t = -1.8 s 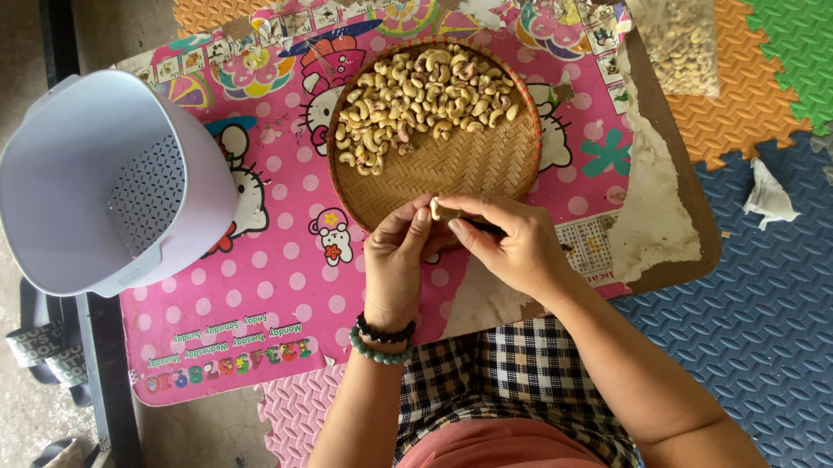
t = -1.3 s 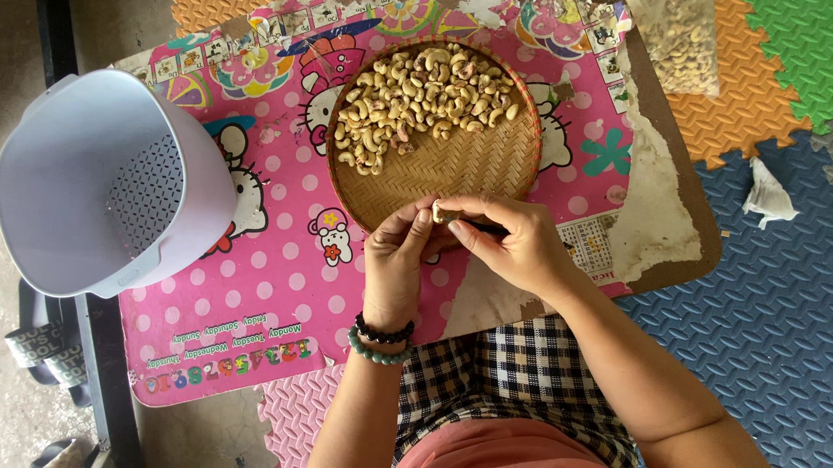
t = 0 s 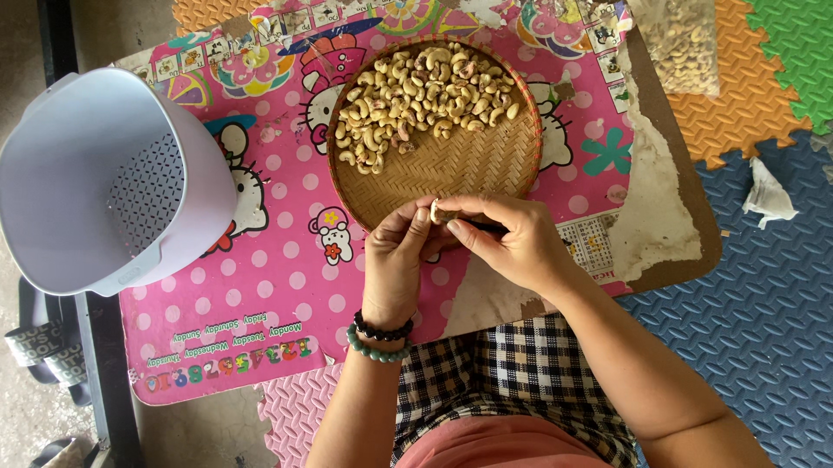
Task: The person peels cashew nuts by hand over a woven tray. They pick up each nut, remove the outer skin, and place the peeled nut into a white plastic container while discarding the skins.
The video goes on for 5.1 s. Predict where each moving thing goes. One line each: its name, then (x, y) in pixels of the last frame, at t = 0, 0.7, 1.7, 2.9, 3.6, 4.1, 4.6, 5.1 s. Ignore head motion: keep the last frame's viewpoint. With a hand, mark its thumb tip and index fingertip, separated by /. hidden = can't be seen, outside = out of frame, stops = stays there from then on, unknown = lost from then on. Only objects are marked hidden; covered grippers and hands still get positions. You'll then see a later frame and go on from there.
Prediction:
right hand: (448, 221)/(439, 199) (447, 221)/(438, 199) (445, 225)/(436, 200) (451, 214)/(437, 199) (453, 212)/(438, 197) (451, 210)/(437, 196) (456, 204)/(443, 193) (460, 204)/(443, 192)

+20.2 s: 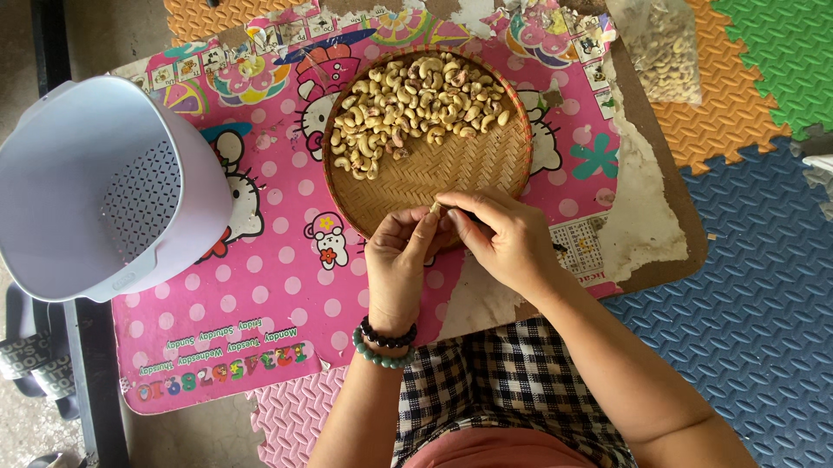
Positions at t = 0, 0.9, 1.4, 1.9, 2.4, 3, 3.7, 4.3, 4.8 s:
small black-handled peeling knife: (484, 225) (486, 227) (508, 230) (505, 234) (491, 245) (474, 226) (478, 229) (484, 227) (476, 229)
cashew nut: (436, 207) (439, 210) (120, 180) hidden hidden hidden hidden hidden hidden
cashew nut: hidden hidden hidden hidden (405, 194) (421, 204) stops
left hand: (435, 214)/(436, 212) (437, 217)/(432, 213) (122, 195)/(121, 194) (370, 176)/(376, 167) (404, 202)/(411, 191) (428, 215)/(424, 196) (420, 213)/(421, 199) (423, 216)/(426, 204) (422, 217)/(421, 191)
right hand: (450, 210)/(435, 194) (449, 209)/(436, 197) (460, 211)/(443, 197) (450, 228)/(438, 194) (451, 239)/(450, 210) (441, 215)/(426, 197) (438, 211)/(422, 190) (449, 210)/(429, 196) (439, 209)/(424, 192)

